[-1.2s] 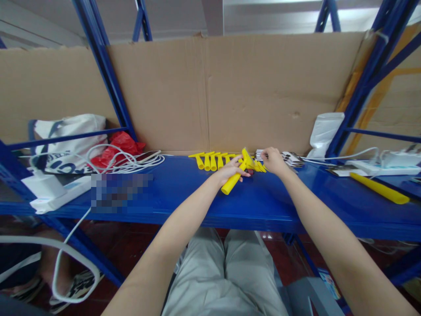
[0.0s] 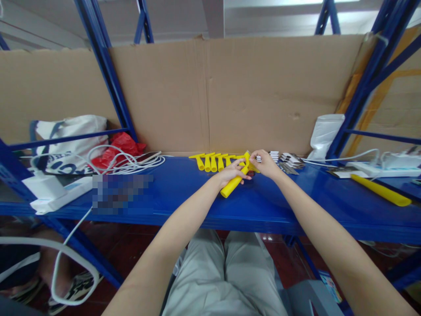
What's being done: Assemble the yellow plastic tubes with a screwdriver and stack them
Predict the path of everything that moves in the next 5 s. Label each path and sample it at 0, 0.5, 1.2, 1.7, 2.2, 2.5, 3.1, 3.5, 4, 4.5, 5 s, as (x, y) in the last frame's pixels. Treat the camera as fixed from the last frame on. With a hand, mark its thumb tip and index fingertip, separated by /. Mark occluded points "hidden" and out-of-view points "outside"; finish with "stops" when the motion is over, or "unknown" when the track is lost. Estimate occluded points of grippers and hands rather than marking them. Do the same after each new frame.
yellow T-shaped plastic tube: (237, 180) (237, 177) (230, 174) (230, 174) (230, 175) (230, 175) (234, 177) stops
red and black screwdriver: (249, 175) (249, 175) (243, 174) (246, 175) (264, 157) (276, 150) (275, 147) (275, 147) (275, 147) (272, 147) (268, 148)
left hand: (247, 178)/(248, 157) (247, 174)/(247, 155) (236, 169)/(228, 154) (236, 169)/(227, 154) (236, 169)/(226, 155) (237, 170)/(228, 156) (243, 173)/(238, 156) stops
right hand: (251, 159)/(251, 160) (250, 157)/(251, 154) (247, 175)/(246, 173) (247, 176)/(252, 178) (273, 140)/(275, 149) (299, 133)/(291, 140) (301, 135)/(288, 137) (301, 134)/(287, 136) (295, 134)/(283, 137) (298, 136)/(286, 137) (285, 140)/(280, 139)

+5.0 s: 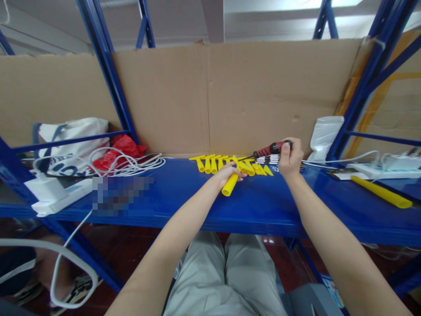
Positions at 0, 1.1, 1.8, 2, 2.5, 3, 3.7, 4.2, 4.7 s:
left hand: (242, 174)/(238, 160) (239, 173)/(233, 158) (236, 174)/(231, 158) stops
right hand: (285, 142)/(279, 141) (285, 133)/(288, 141) (279, 136)/(282, 143) (278, 136)/(282, 145) (278, 136)/(280, 145) stops

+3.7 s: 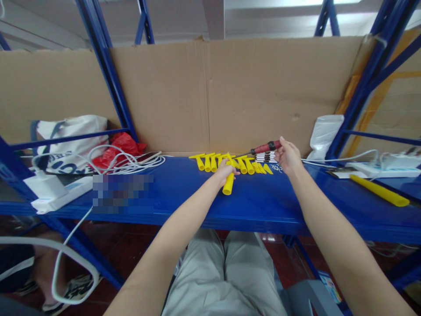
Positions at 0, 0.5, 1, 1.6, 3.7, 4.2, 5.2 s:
red and black screwdriver: (262, 148) (262, 146) (263, 149) (262, 148) (262, 159) (254, 171) (252, 174)
right hand: (280, 134)/(282, 144) (279, 134)/(281, 143) (281, 133)/(283, 144) (278, 135)/(282, 145) (269, 145)/(278, 150) (263, 167)/(269, 167) (287, 166)/(293, 163)

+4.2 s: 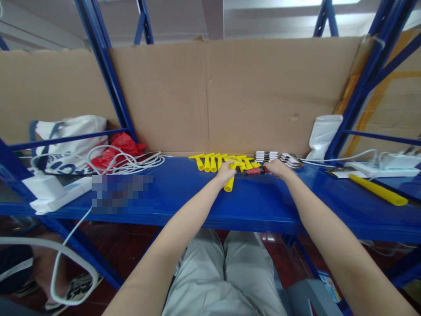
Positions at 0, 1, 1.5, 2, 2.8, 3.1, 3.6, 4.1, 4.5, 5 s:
yellow T-shaped plastic tube: (230, 176) (230, 177) (231, 177) (230, 177) (229, 175) (228, 171) (213, 161) (215, 161) (239, 165) (243, 175)
black and white card sleeve: hidden (289, 161) hidden hidden (286, 143) (275, 135) (246, 154) (236, 159) (236, 156) (238, 154)
left hand: (234, 173)/(235, 162) (234, 173)/(234, 162) (234, 173)/(234, 162) (234, 173)/(236, 163) (235, 170)/(232, 159) (231, 164)/(228, 155) (213, 157)/(209, 151) (220, 157)/(215, 151) (226, 151)/(228, 150) (224, 143)/(235, 146)
right hand: (263, 167)/(268, 167) (286, 166)/(293, 163) unknown

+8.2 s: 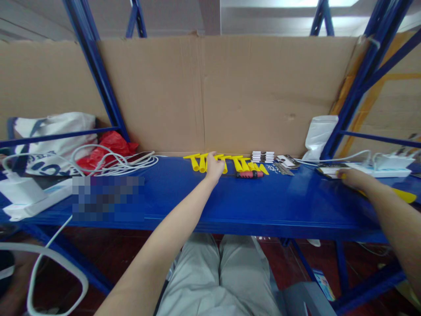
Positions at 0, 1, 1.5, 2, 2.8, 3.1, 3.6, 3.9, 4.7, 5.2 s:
yellow T-shaped plastic tube: (237, 163) (237, 163) (237, 163) (237, 163) (237, 163) (237, 163) (237, 163) (238, 163) (244, 163) (226, 160)
left hand: (221, 162)/(216, 151) (222, 163)/(220, 151) (223, 164)/(225, 156) (227, 167)/(233, 163) (229, 170)/(235, 170) (229, 170)/(236, 170) (229, 170)/(235, 170) (228, 170)/(235, 170) (229, 170)/(235, 164) (225, 153)/(228, 155)
right hand: (344, 179)/(335, 178) (350, 181)/(347, 174) unknown

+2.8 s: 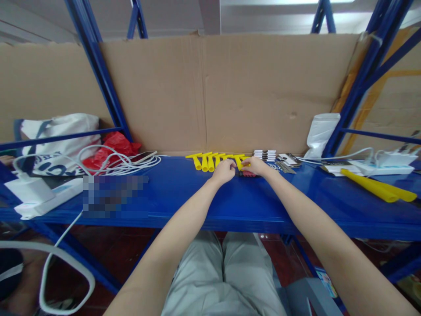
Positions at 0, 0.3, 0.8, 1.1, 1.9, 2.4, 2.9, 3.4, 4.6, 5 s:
yellow T-shaped plastic tube: (239, 162) (239, 162) (239, 162) (240, 162) (246, 162) (228, 159) (223, 163) (231, 175) (227, 170) (226, 171)
left hand: (231, 168)/(237, 169) (231, 168)/(237, 169) (231, 168)/(237, 169) (230, 168)/(237, 169) (231, 168)/(236, 162) (227, 152)/(230, 154) (225, 157)/(228, 154) (241, 167)/(241, 167) (236, 166)/(233, 168) (237, 170)/(234, 169)
right hand: (242, 168)/(240, 164) (243, 169)/(241, 165) (244, 167)/(240, 165) (244, 163)/(241, 161) (250, 154)/(249, 156) (233, 162)/(231, 161) (233, 162)/(230, 163) (253, 147)/(249, 152) (243, 159)/(243, 165) (276, 149)/(274, 152)

